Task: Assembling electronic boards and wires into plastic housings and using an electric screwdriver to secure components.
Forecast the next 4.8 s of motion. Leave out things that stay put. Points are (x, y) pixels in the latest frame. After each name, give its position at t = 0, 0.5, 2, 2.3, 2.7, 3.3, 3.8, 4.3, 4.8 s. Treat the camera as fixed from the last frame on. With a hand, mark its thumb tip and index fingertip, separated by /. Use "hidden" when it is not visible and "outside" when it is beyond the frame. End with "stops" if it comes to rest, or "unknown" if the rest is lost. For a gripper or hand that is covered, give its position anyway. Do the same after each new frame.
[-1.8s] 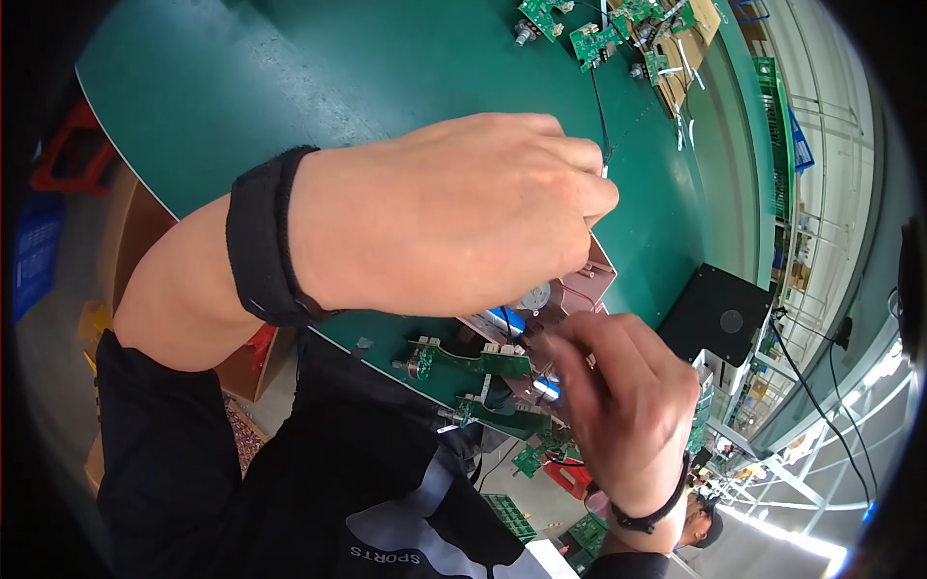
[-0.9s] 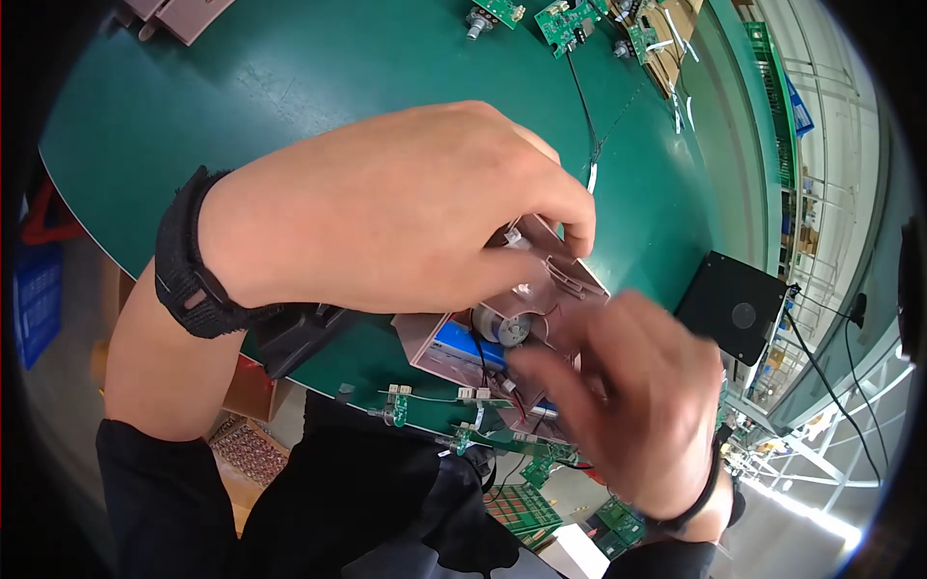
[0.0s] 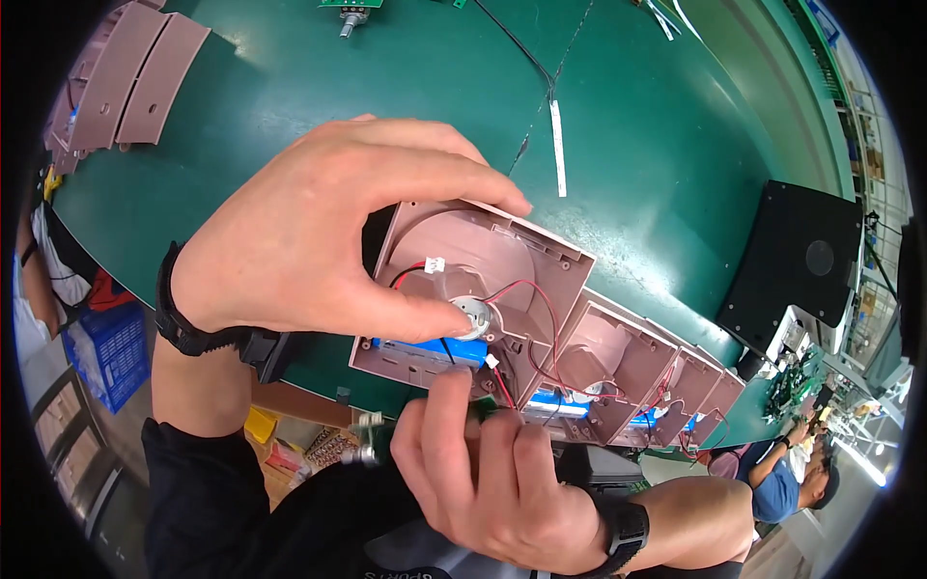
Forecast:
pink plastic housing: (471, 301) (475, 307) (478, 281) (429, 253) (437, 249) (436, 233) (424, 242) (426, 256) (413, 241)
black electric screwdriver: hidden hidden hidden (743, 333) (760, 318) (820, 406) (870, 426) (813, 503) (796, 488)
green circuit board with knobs: (406, 431) (435, 506) (411, 395) stops
left hand: (439, 306)/(508, 207) (442, 312)/(501, 217) (437, 280)/(499, 106) (405, 287)/(437, 101) (442, 267)/(445, 111) (430, 257)/(447, 123) (419, 264)/(430, 146) (420, 279)/(430, 166) (409, 266)/(420, 141)
right hand: (490, 420)/(471, 389) (499, 482)/(488, 452) (717, 455)/(741, 442) (768, 342)/(784, 326) (773, 324)/(786, 294) (839, 386)/(840, 369) unknown

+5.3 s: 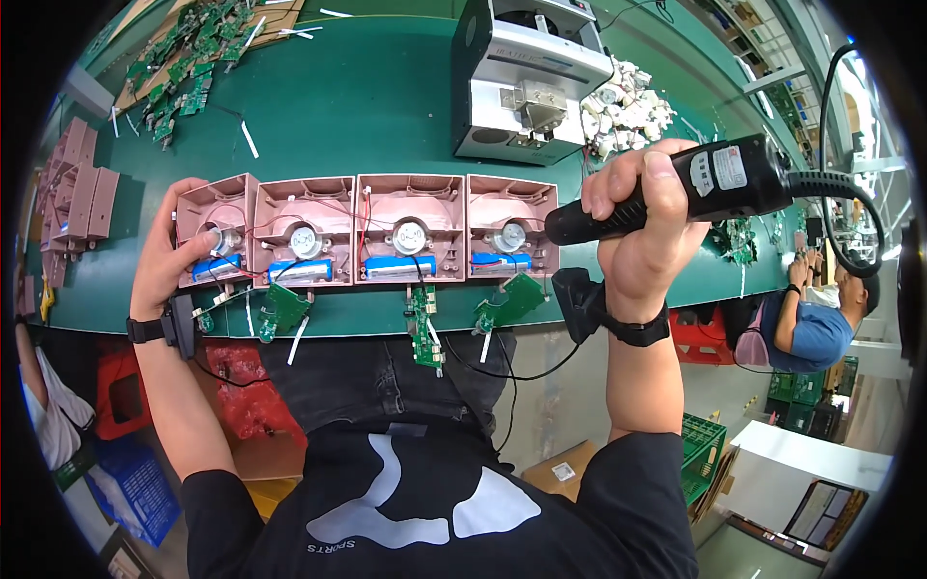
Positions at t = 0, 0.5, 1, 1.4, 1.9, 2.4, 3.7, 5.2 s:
black electric screwdriver: (663, 193) (727, 142) (695, 139) (632, 188) (615, 180) (704, 84) (541, 209) (624, 219)
right hand: (653, 160)/(650, 157) (718, 86)/(709, 85) (699, 78)/(676, 71) (620, 151)/(610, 129) (588, 148)/(585, 137) (707, 43)/(694, 39) (508, 186)/(538, 133) (636, 163)/(637, 140)

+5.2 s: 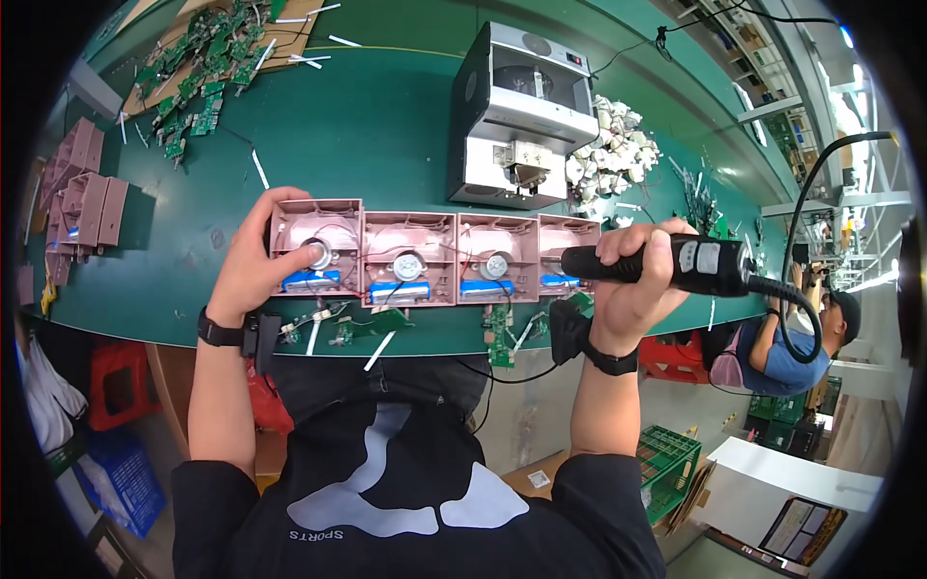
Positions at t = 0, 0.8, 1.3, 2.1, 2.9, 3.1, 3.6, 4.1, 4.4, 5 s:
black electric screwdriver: (655, 263) (659, 227) (596, 258) (673, 194) (528, 253) (515, 242) (507, 227) (649, 165) (651, 146) (478, 248)
right hand: (662, 233)/(661, 217) (691, 188)/(671, 162) (599, 234)/(598, 205) (695, 151)/(679, 133) (504, 237)/(515, 190) (485, 227)/(500, 189) (493, 215)/(504, 182) (682, 119)/(651, 116) (675, 97)/(645, 102) (487, 233)/(480, 175)

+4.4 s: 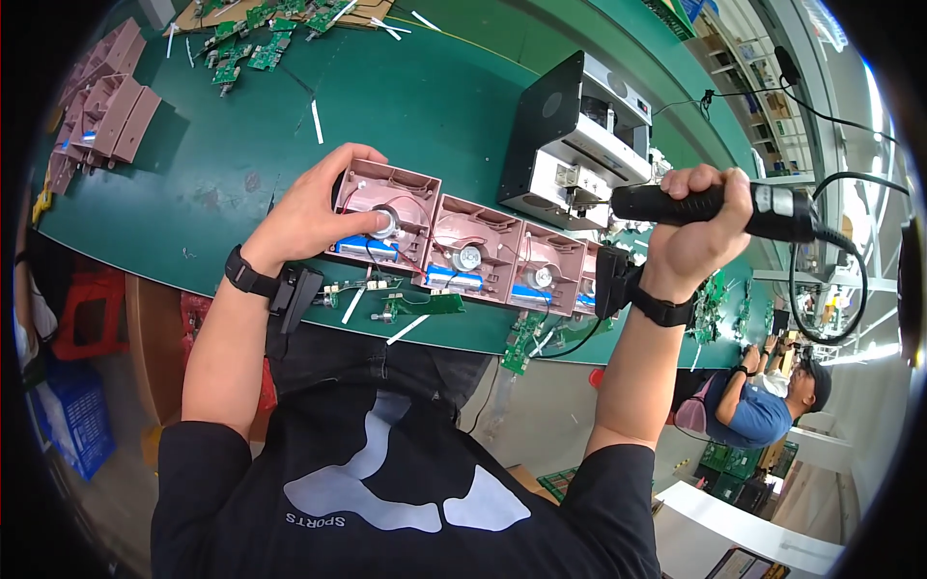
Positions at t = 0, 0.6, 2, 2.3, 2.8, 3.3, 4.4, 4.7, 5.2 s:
black electric screwdriver: (710, 208) (605, 265) (696, 212) (607, 231) (483, 175) (649, 189) (708, 211) (701, 234) (449, 166)
left hand: (382, 222)/(377, 164) (384, 221)/(383, 161) (381, 221)/(380, 163) (386, 221)/(385, 161) (389, 224)/(386, 166) (388, 223)/(383, 166) (377, 185)/(379, 163) (375, 185)/(377, 163) (388, 181)/(389, 163)
right hand: (740, 177)/(714, 172) (623, 257)/(612, 206) (728, 177)/(702, 169) (641, 203)/(604, 144) (441, 151)/(463, 123) (650, 138)/(627, 114) (739, 173)/(718, 174) (751, 199)/(716, 183) (419, 137)/(429, 95)

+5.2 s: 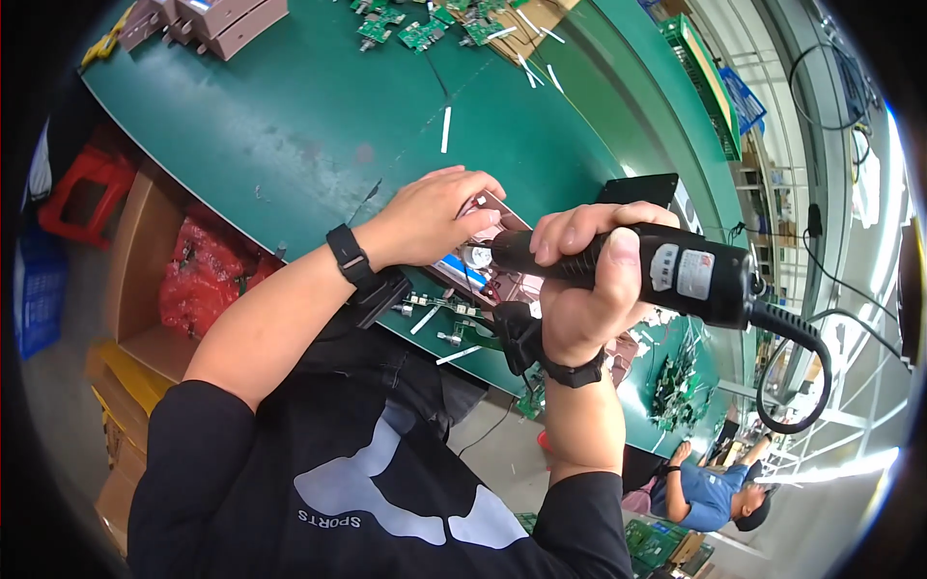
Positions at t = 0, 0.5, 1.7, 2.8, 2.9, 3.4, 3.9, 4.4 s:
pink plastic housing: (579, 335) (579, 335) (579, 335) (587, 336) (580, 333) (582, 338) (648, 337) (638, 37)
pink plastic housing: (624, 355) (624, 355) (624, 355) (622, 357) (619, 354) (619, 360) (694, 345) (666, 85)
black electric screwdriver: (623, 265) (598, 258) (665, 378) (651, 335) stops
left hand: (491, 214)/(492, 195) (496, 219)/(495, 199) (386, 190)/(407, 149) (474, 95)/(473, 90) (466, 90)/(468, 94) (462, 80)/(474, 92) (460, 81)/(473, 96) (455, 94)/(474, 106)
right hand: (629, 243)/(629, 203) (590, 229)/(594, 200) (677, 350)/(667, 355) (590, 341)/(594, 352) (582, 340)/(586, 353) (585, 354)/(587, 362) (664, 358)/(667, 372) (652, 78)/(662, 86)

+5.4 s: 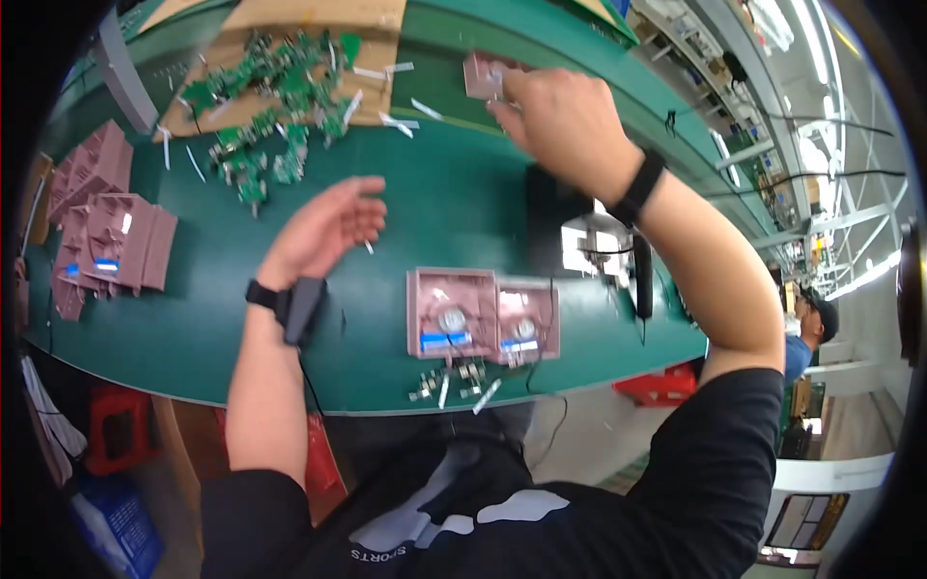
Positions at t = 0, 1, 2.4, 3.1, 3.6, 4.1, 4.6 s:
pink plastic housing: (450, 313) (433, 283) (541, 103) stops
pink plastic housing: (526, 318) (513, 278) (614, 136) stops
green circuit board with knobs: (443, 378) (450, 350) hidden hidden hidden hidden hidden
pink plastic housing: (119, 239) (119, 239) (119, 239) (119, 239) (128, 232) (395, 298) (501, 319)
pink plastic housing: (78, 243) (78, 243) (78, 243) (78, 243) (86, 239) (315, 275) (440, 315)
left hand: (350, 188)/(378, 186) (326, 181)/(351, 181) (318, 186)/(344, 184) (141, 261)/(127, 245) (97, 238)/(93, 250) (340, 305)/(336, 307) (353, 218)/(330, 194)
right hand: (492, 115)/(515, 108) (481, 298)/(495, 307) (465, 167)/(478, 166) (566, 458)/(566, 438) (493, 431)/(498, 412) (498, 390)/(514, 356) (553, 354)/(564, 335)

